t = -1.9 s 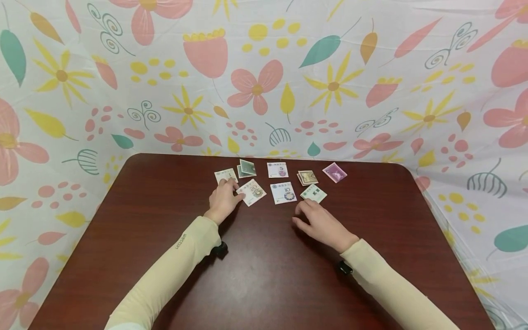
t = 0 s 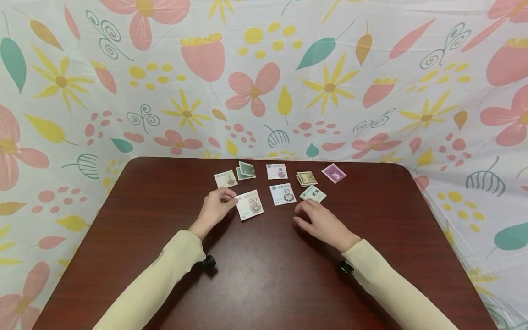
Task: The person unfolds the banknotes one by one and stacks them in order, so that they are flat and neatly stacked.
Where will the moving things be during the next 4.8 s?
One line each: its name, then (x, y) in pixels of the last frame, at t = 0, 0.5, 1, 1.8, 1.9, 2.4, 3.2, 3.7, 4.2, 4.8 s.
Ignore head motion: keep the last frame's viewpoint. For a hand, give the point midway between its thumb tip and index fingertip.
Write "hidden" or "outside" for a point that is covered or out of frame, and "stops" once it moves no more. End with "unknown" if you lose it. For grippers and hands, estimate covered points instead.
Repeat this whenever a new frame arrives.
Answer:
beige 20 banknote: (249, 205) (262, 218) (270, 226) (274, 229) (274, 229) (273, 228) (270, 233) (274, 233) (275, 229) (275, 229)
left hand: (245, 199) (260, 207) (269, 214) (271, 219) (271, 220) (270, 219) (267, 221) (261, 221) stops
right hand: (304, 217) (297, 214) (292, 215) (295, 218) (295, 218) (296, 215) (297, 222) (305, 223) (310, 220) (307, 226)

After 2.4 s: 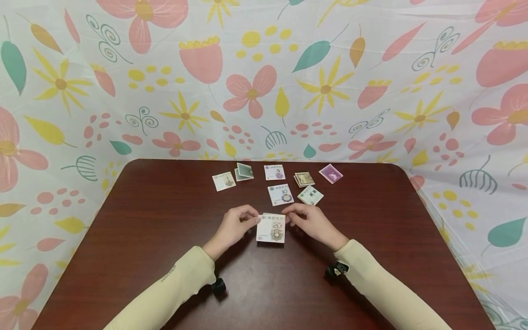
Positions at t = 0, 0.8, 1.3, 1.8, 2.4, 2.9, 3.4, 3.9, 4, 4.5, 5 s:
left hand: (268, 219) (265, 221) (259, 221) (257, 221) (256, 220) (259, 225) (259, 227) stops
right hand: (294, 214) (295, 221) (303, 223) (308, 220) (305, 225) (305, 226) (302, 228) (302, 228) (302, 228) (303, 218) (298, 190)

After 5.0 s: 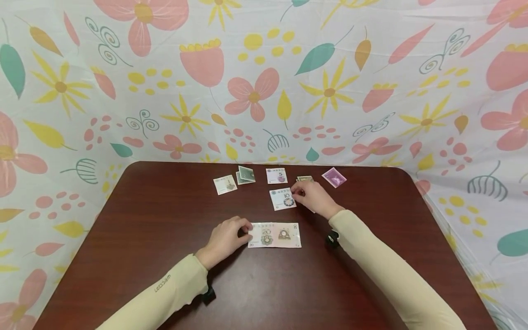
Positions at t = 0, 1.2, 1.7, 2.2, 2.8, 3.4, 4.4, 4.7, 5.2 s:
light blue 10 banknote: (282, 199) (282, 199) (282, 206) (281, 206) (279, 205) (281, 204) (279, 224) (275, 229) (273, 229)
left hand: (260, 234) (260, 234) (260, 234) (260, 234) (260, 234) (260, 234) (264, 229) (268, 225) (270, 225)
right hand: (301, 194) (297, 192) (297, 193) (296, 195) (296, 193) (297, 191) (299, 212) (296, 216) (292, 216)

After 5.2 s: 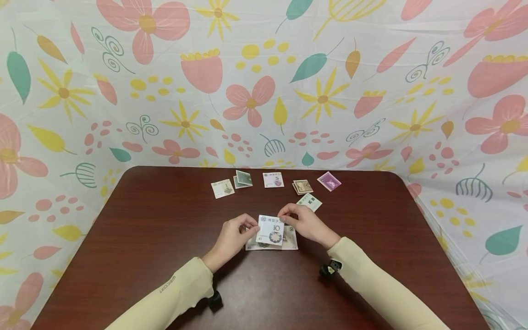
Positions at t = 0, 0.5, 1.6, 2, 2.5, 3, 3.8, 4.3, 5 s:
left hand: (267, 227) (266, 226) (261, 225) (256, 224) (254, 225) (256, 229) (257, 236) stops
right hand: (288, 218) (286, 216) (288, 219) (295, 221) (299, 218) (301, 229) (300, 234) (299, 235) (297, 230)

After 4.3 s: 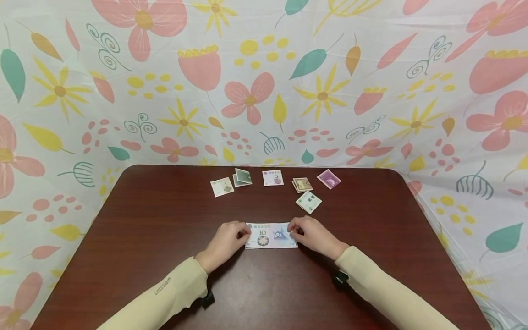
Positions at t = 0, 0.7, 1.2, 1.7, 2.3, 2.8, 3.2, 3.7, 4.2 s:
white and purple 5 banknote: (273, 178) (273, 178) (273, 178) (273, 178) (273, 178) (272, 182) (271, 183) (273, 185) (276, 193)
right hand: (298, 233) (297, 229) (291, 190) (289, 174) (288, 175) (290, 176) (289, 176) (290, 177) (295, 184)

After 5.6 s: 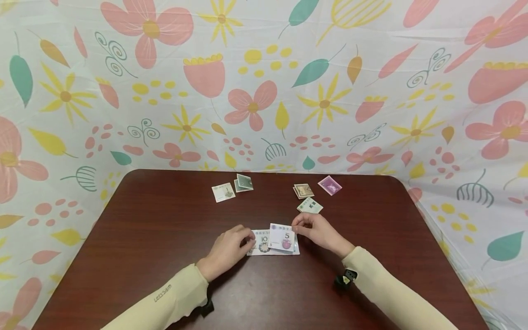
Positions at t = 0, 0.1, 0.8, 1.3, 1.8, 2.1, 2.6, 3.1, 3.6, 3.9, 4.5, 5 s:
white and purple 5 banknote: (282, 237) (281, 238) (275, 238) (274, 237) (274, 237) (272, 236) (272, 234) (271, 236) (273, 234) (273, 233) (272, 234) (273, 240)
right hand: (301, 229) (301, 229) (295, 229) (293, 227) (293, 227) (291, 224) (291, 220) (291, 226) (300, 226) (303, 228) (303, 232) (302, 237)

